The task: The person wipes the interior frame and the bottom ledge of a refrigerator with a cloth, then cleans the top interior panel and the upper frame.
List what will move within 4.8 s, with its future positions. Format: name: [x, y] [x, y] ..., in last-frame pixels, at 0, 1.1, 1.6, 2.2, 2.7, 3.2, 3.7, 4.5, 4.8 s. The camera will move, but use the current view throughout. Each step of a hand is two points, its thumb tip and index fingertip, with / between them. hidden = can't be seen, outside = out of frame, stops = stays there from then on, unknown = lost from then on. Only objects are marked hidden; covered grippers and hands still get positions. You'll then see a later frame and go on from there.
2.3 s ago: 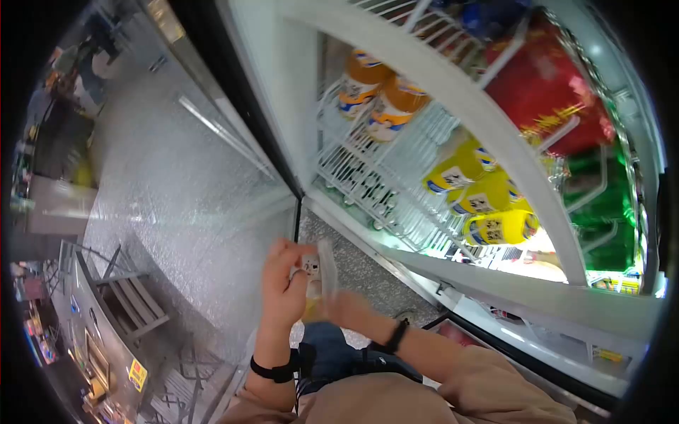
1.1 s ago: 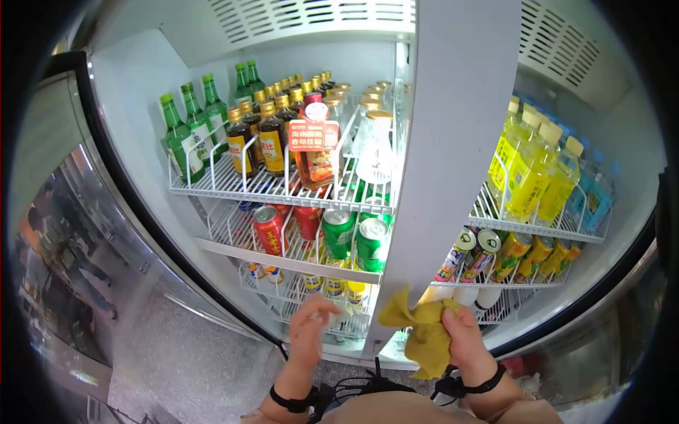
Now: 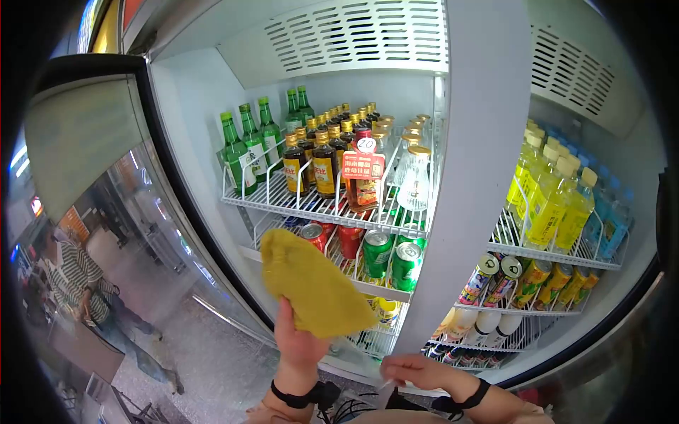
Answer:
yellow cleaning cloth: [313, 286] [438, 290] [430, 288] [422, 304] [425, 293] [416, 304] [463, 224] [407, 319] [406, 331]
clear plastic film strip: [384, 394] [495, 393] [496, 391] [487, 395] [485, 391] [486, 393] [488, 389] [465, 401] [462, 404]
left hand: [283, 300]/[312, 274] [425, 293]/[429, 267] [417, 299]/[412, 268] [413, 313]/[411, 284] [414, 299]/[411, 273] [451, 307]/[468, 289] [475, 249]/[461, 202] [414, 326]/[408, 305] [404, 339]/[404, 319]
right hand: [384, 373]/[381, 378] [555, 365]/[547, 370] [540, 373]/[535, 373] [520, 377]/[520, 385] [511, 376]/[512, 387] [512, 379]/[514, 387] [510, 379]/[512, 388] [494, 381]/[499, 389] [496, 388]/[499, 396]

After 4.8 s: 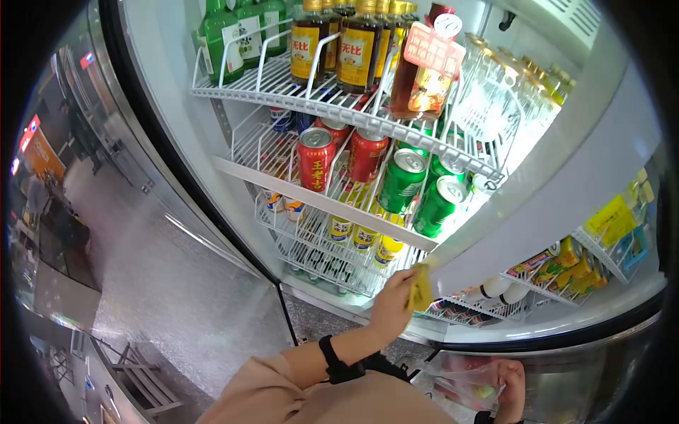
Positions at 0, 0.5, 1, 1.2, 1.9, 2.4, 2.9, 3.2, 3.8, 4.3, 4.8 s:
yellow cleaning cloth: [420, 288] [416, 294] [397, 293] [398, 292] [382, 298] [369, 305] [366, 303] [385, 294] [388, 294] [404, 291] [398, 294]
clear plastic film strip: [465, 382] [412, 387] [395, 330] [387, 328] [385, 322] [383, 321] [384, 322] [385, 323] [385, 323] stops
left hand: [416, 297]/[420, 273] [416, 285]/[420, 268] [397, 292]/[396, 279] [396, 293]/[396, 288] [383, 304]/[384, 294] [374, 312]/[373, 301] [373, 314]/[372, 303] [385, 299]/[386, 290] [386, 299]/[388, 289] [399, 291]/[402, 280] [397, 295]/[400, 285]
right hand: [503, 371]/[504, 380] [417, 379]/[419, 384] [402, 324]/[405, 330] [390, 314]/[399, 319] [392, 309]/[396, 314] stops

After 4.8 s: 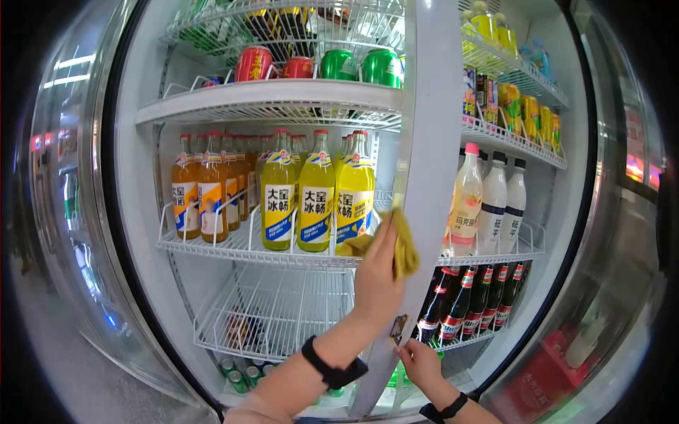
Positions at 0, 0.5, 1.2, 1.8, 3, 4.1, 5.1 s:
yellow cleaning cloth: [400, 246] [392, 255] [361, 358] [361, 364] [356, 401] [353, 410] outside
clear plastic film strip: [401, 382] [401, 379] [395, 379] [395, 376] [393, 378] [392, 379] outside
left hand: [400, 257]/[394, 218] [405, 261]/[394, 230] [369, 359]/[366, 340] [370, 381]/[360, 362] [357, 404]/[355, 397] [354, 402]/[354, 407] [354, 407]/[357, 413]
right hand: [397, 349]/[405, 354] [398, 349]/[406, 354] [399, 348]/[409, 354] [398, 346]/[406, 351] [400, 347]/[410, 354] [402, 346]/[410, 355] outside

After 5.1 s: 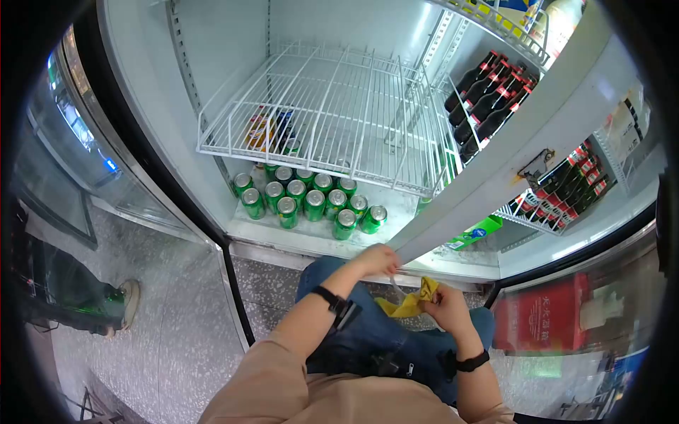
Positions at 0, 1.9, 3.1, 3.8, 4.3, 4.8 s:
yellow cleaning cloth: [412, 301] [425, 319] [418, 318] [420, 319] [429, 305] [426, 297]
clear plastic film strip: [403, 291] hidden [407, 307] [411, 309] [408, 300] [449, 303]
left hand: [397, 258]/[397, 267] [388, 246]/[382, 246] [374, 245]/[375, 243] [360, 251]/[358, 252] [373, 272]/[378, 270] [425, 302]/[430, 292]
right hand: [422, 305]/[433, 302] [432, 320]/[438, 313] [426, 328]/[431, 321] [427, 329]/[431, 322] [433, 309]/[439, 300] [445, 304]/[457, 305]

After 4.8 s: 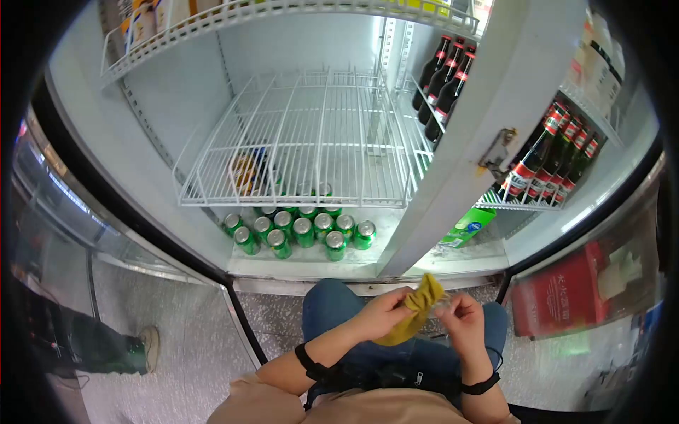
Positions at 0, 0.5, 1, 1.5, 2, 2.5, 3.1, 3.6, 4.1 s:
yellow cleaning cloth: [416, 308] [428, 334] [432, 313] [446, 320] [450, 104] [437, 180] [394, 248] [384, 253] [375, 264]
clear plastic film strip: [440, 311] [464, 323] [446, 328] [456, 331] [447, 322] [435, 332] [452, 328] [507, 273] [577, 152]
left hand: [416, 313]/[422, 301] [423, 333]/[437, 316] [422, 325]/[430, 313] [436, 322]/[446, 302] [485, 171]/[472, 113] [462, 236]/[441, 179] [424, 275]/[398, 236] [397, 268]/[386, 249] [388, 275]/[382, 267]
right hand: [436, 313]/[449, 312] [484, 296]/[477, 291] [456, 301]/[446, 290] [474, 295]/[461, 300] [504, 292]/[497, 306] [487, 291]/[483, 308] [502, 284]/[495, 301] unknown

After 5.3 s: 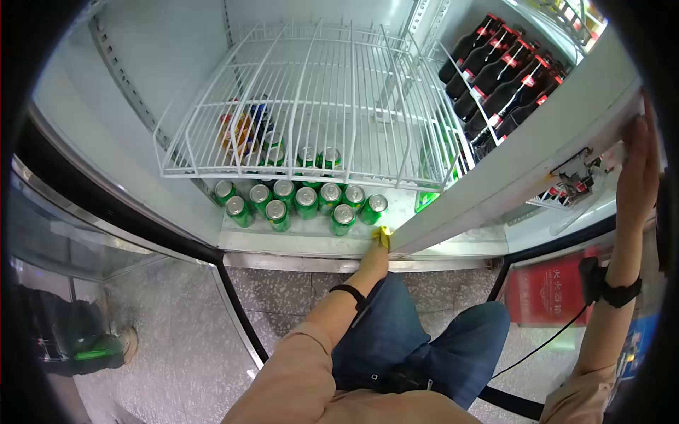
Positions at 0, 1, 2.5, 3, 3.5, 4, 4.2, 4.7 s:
yellow cleaning cloth: [382, 236] [304, 243] [286, 250] [232, 236] [230, 246] [233, 249] [252, 248] [234, 245]
clear plastic film strip: [599, 191] [590, 200] [581, 188] stops
left hand: [386, 249]/[384, 233] [308, 256]/[306, 245] [301, 260]/[301, 242] [247, 248]/[238, 233] [239, 251]/[228, 236] [238, 249]/[226, 238] [278, 258]/[270, 242] [251, 251]/[244, 237]

